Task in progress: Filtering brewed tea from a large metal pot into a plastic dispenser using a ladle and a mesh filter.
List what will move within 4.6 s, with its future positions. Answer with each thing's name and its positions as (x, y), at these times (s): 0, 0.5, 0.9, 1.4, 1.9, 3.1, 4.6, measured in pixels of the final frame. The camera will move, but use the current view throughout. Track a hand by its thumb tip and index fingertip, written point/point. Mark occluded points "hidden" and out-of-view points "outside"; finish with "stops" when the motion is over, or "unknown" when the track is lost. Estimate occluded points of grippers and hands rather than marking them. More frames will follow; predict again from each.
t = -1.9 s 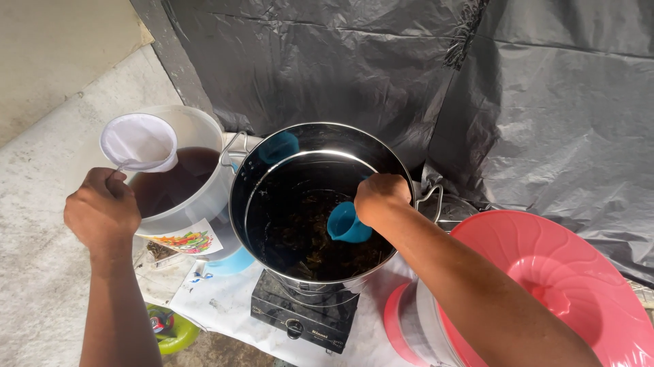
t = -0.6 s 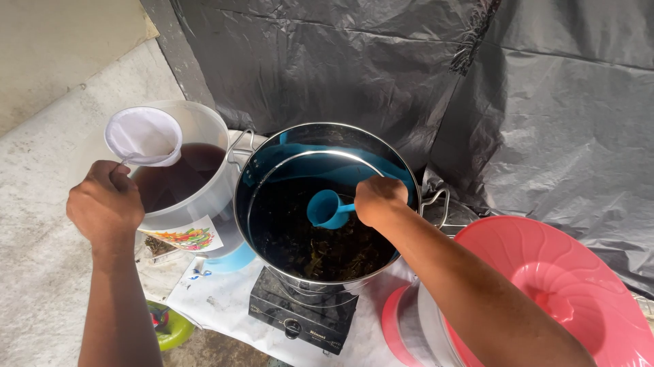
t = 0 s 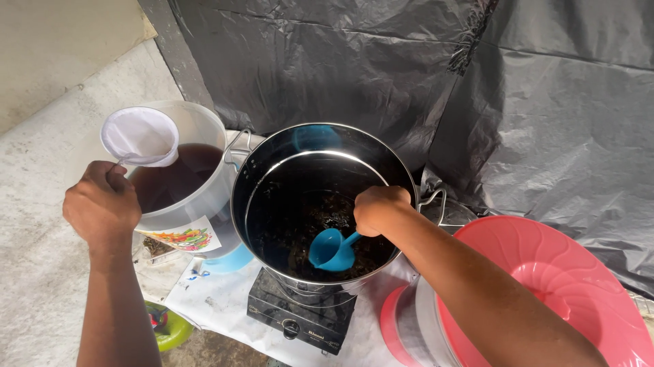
blue plastic ladle: (339, 247) (301, 230) (323, 208) (349, 224) (325, 248) (347, 218) (319, 211)
right hand: (371, 224)/(375, 228) (345, 227)/(352, 227) (370, 210)/(366, 214) (379, 208)/(378, 217) (365, 223)/(373, 226) (377, 215)/(376, 218) (368, 214)/(364, 219)

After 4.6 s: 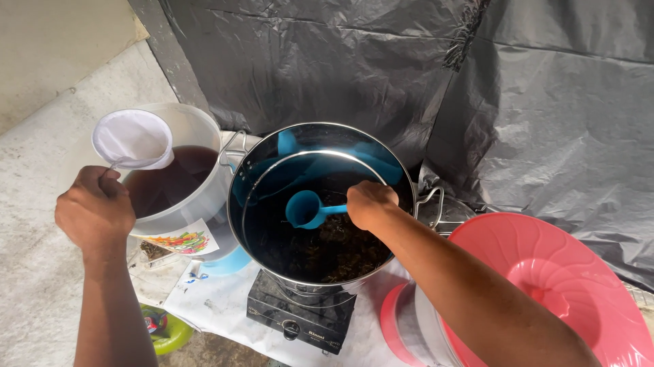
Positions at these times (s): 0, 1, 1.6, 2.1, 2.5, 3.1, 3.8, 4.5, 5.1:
blue plastic ladle: (317, 210) (341, 247) (300, 236) (331, 212) (343, 225) (341, 252) (300, 251) (319, 213) (345, 231)
right hand: (366, 212)/(362, 217) (382, 221)/(377, 228) (340, 229)/(352, 227) (368, 216)/(365, 221) (384, 222)/(381, 223) (371, 225)/(371, 236) (340, 236)/(354, 233) (364, 214)/(361, 220) (380, 218)/(377, 219)

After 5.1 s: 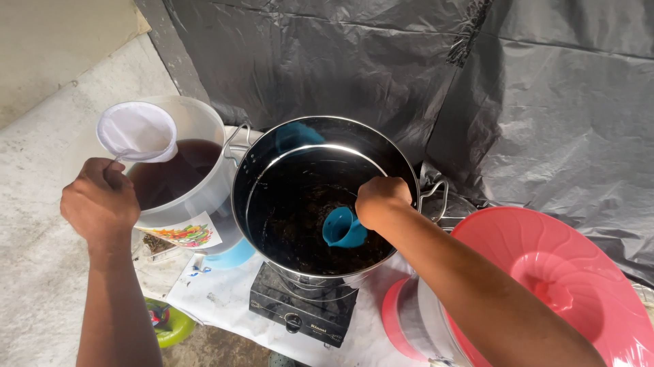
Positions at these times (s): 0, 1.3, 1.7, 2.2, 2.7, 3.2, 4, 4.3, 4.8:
blue plastic ladle: (348, 225) (325, 201) (350, 215) (347, 245) (300, 252) (309, 210) (350, 224) (339, 234) (339, 211)
right hand: (383, 212)/(379, 213) (372, 209)/(367, 209) (390, 217)/(387, 217) (386, 214)/(387, 220) (338, 236)/(361, 231) (346, 212)/(357, 215) (386, 218)/(386, 220) (376, 225)/(367, 230) (385, 220)/(368, 215)

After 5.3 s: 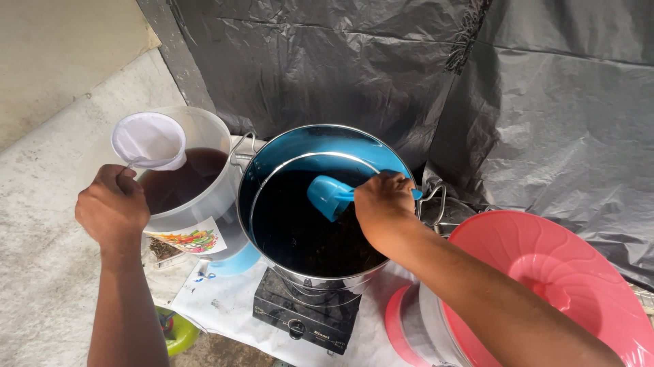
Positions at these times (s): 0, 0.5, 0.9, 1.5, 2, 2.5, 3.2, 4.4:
blue plastic ladle: (341, 197) (341, 192) (337, 212) (333, 195) (329, 190) (320, 199) (313, 204) (310, 221)
right hand: (387, 217)/(382, 195) (383, 221)/(378, 205) (369, 230)/(367, 213) (370, 227)/(372, 212) (385, 223)/(380, 214) (406, 232)/(390, 196) (425, 225)/(399, 213) (349, 233)/(346, 244)

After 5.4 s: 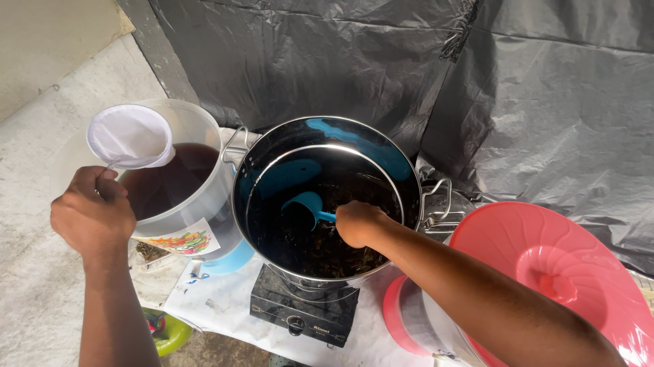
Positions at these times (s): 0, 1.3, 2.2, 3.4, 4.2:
blue plastic ladle: (313, 212) (322, 198) (303, 218) (312, 216) (313, 217)

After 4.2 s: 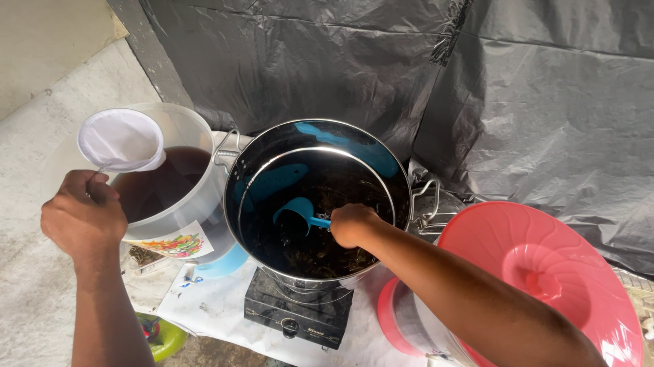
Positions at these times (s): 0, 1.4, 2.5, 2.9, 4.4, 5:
blue plastic ladle: (306, 218) (323, 173) (327, 128) (318, 143) (123, 114) (129, 110)
white mesh filter with wire handle: (122, 142) (123, 143) (86, 138) (97, 151) (90, 169) (108, 165)
left hand: (87, 189)/(105, 186) (99, 184)/(105, 187) (30, 191)/(58, 180) (53, 187)/(73, 194) (57, 204)/(70, 205) (75, 197)/(86, 196)
right hand: (350, 232)/(342, 231) (395, 163)/(434, 175) (423, 129)/(444, 155) (403, 146)/(426, 173) (207, 123)/(231, 129) (212, 122)/(238, 131)

